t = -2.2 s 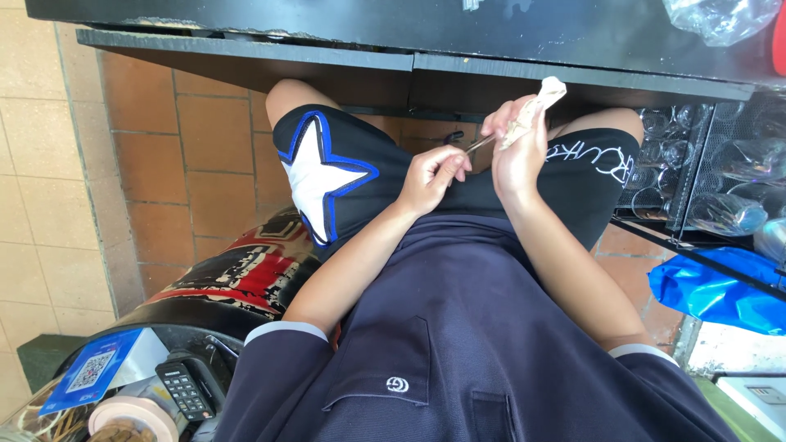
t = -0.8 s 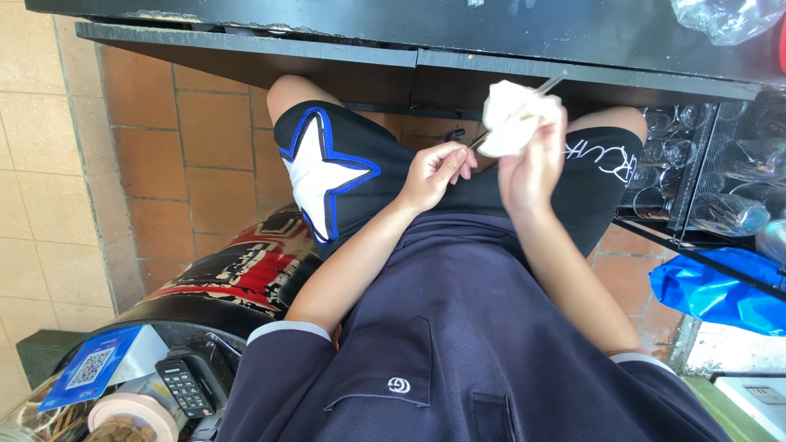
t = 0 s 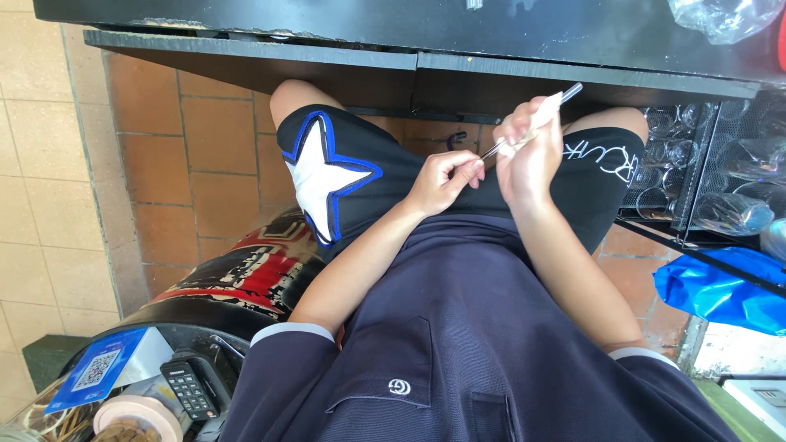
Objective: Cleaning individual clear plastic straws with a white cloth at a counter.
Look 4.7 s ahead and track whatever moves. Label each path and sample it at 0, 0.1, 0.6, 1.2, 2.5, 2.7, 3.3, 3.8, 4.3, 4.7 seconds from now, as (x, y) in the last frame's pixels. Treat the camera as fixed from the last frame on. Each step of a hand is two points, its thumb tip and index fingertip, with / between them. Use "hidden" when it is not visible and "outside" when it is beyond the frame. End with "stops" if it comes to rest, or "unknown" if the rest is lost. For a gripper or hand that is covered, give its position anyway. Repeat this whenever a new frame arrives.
clear plastic straw: (528, 124) (523, 131) (527, 123) (522, 134) (453, 147) (453, 152) (456, 151) (455, 151) (461, 144) (509, 121)
white cloth: (537, 120) (559, 109) (524, 128) (549, 114) (454, 170) (454, 172) (459, 171) (458, 172) (484, 149) (483, 129)
left hand: (480, 164)/(481, 177) (479, 165)/(482, 176) (478, 164)/(480, 172) (480, 164)/(481, 173) (435, 124)/(438, 97) (427, 126)/(432, 104) (427, 122)/(427, 110) (420, 119)/(421, 108) (400, 118)/(406, 112) (435, 134)/(436, 132)
right hand: (554, 102)/(533, 108) (574, 91)/(557, 97) (543, 109)/(521, 118) (560, 94)/(551, 102) (454, 157)/(451, 166) (450, 161)/(449, 168) (460, 157)/(459, 164) (457, 158)/(455, 164) (485, 134)/(475, 136) (514, 134)/(503, 125)

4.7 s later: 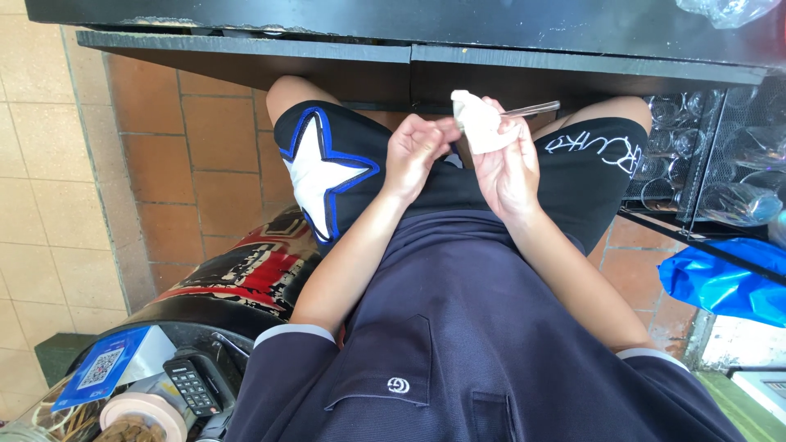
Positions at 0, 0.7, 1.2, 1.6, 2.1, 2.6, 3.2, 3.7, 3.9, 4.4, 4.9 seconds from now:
clear plastic straw: (506, 114) (523, 114) (510, 124) (513, 109) (507, 119) (508, 102) (514, 115) (504, 105) (475, 124) (446, 147) (458, 135)
white cloth: (480, 123) (505, 132) (532, 108) (493, 128) (532, 96) (487, 123) (564, 88) (486, 132) (473, 158) (452, 165) (456, 156)
left hand: (432, 129)/(433, 127) (475, 157)/(483, 152) (471, 156)/(478, 153) (469, 153)/(474, 149) (474, 161)/(470, 152) (472, 158)/(468, 146) (466, 147)/(472, 141) (471, 161)/(466, 157) (460, 153)/(457, 150) (413, 115)/(409, 102) (450, 134)/(451, 120)
right hand: (511, 127)/(500, 118) (515, 116)/(500, 119) (546, 94)/(526, 98) (505, 108)/(492, 111) (546, 83)/(526, 83) (498, 111)/(482, 109) (582, 75)/(559, 76) (495, 123)/(479, 125) (476, 144)/(464, 149) (448, 156)/(445, 162) (453, 146)/(452, 145)

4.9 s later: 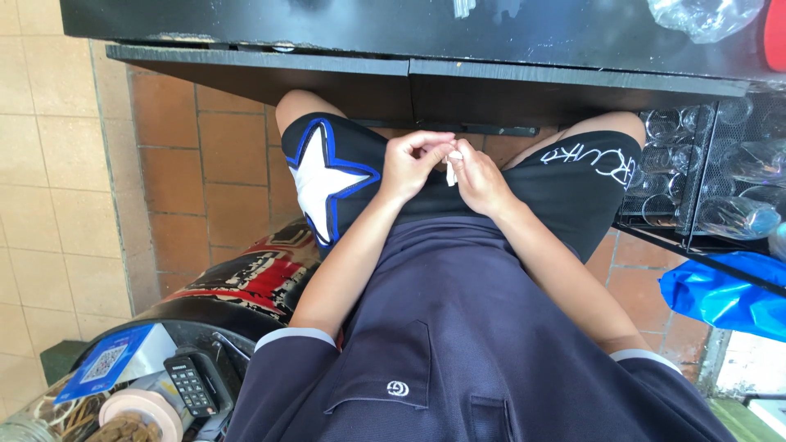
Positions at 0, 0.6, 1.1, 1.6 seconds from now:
clear plastic straw: (454, 146) (431, 141) stops
left hand: (446, 145)/(448, 132) (386, 116)/(384, 111) (431, 134)/(429, 127) (415, 123)/(413, 114)
right hand: (450, 156)/(449, 156) (450, 153)/(450, 154) (441, 148)/(447, 149) (437, 145)/(439, 154)

